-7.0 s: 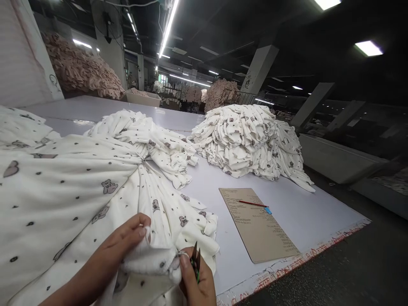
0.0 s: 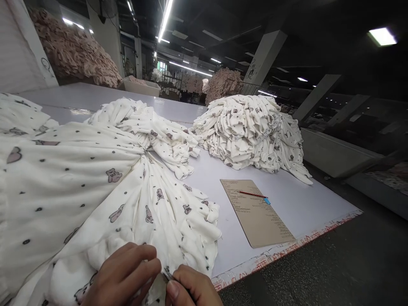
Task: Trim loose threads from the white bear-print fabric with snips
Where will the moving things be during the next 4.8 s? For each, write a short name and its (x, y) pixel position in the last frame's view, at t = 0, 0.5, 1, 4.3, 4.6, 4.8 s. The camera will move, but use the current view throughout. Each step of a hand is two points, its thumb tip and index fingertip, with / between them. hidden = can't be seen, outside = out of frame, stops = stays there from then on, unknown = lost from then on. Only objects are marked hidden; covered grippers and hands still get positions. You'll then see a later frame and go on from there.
green-handled thread snips: hidden hidden (201, 244) (218, 258) (233, 251) (247, 259)
white bear-print fabric: (108, 212) (105, 217) (103, 220) hidden (117, 213) (121, 212)

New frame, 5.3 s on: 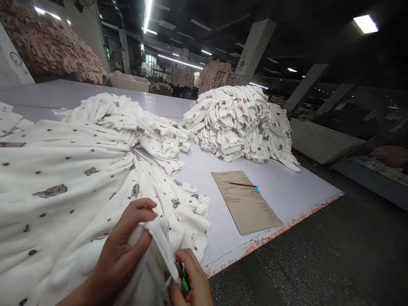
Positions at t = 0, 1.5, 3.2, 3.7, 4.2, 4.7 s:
green-handled thread snips: (182, 277) hidden hidden (176, 275) (206, 248) (220, 244)
white bear-print fabric: (102, 208) (99, 212) hidden hidden (93, 214) (111, 205)
left hand: (149, 221)/(153, 226) (161, 254)/(161, 267) unknown

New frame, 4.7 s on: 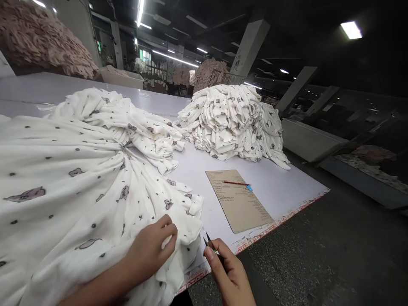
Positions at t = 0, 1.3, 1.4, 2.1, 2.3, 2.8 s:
green-handled thread snips: (211, 246) (185, 245) (187, 253) (164, 267) (160, 266) (164, 268)
white bear-print fabric: (96, 208) (81, 213) (82, 214) (80, 214) stops
left hand: (172, 233)/(173, 243) (139, 231)/(140, 242) (141, 233)/(143, 241) (143, 240)/(145, 240) (145, 244)/(147, 247) (148, 247)/(141, 265)
right hand: (206, 246)/(207, 262) (170, 240)/(174, 236) (164, 251)/(171, 237) (151, 264)/(152, 272) (148, 260)/(150, 266) (153, 260)/(154, 272)

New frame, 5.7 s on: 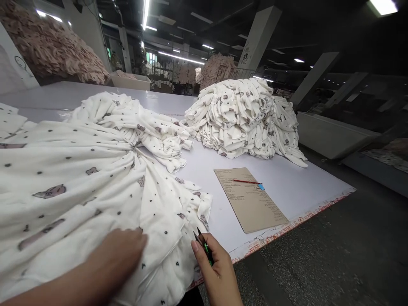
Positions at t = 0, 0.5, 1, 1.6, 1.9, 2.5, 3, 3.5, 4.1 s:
green-handled thread snips: (205, 247) (190, 248) (174, 243) (173, 239) (161, 250) (160, 258) (169, 239) (150, 248) (169, 243)
white bear-print fabric: (102, 208) (107, 207) (99, 208) (92, 210) (94, 210) stops
left hand: (135, 252)/(142, 252) (148, 232)/(154, 223) (122, 203)/(120, 214) (134, 233)/(144, 226) (136, 236)/(147, 231) (137, 239)/(150, 234) (144, 234)/(147, 236) (148, 225)/(152, 240) (150, 229)/(149, 240)
right hand: (194, 241)/(196, 253) (180, 246)/(182, 258) (163, 236)/(161, 246) (163, 237)/(166, 236) (148, 251)/(152, 261) (148, 255)/(152, 263) (161, 233)/(160, 235) (155, 249)/(142, 234) (158, 239)/(160, 238)

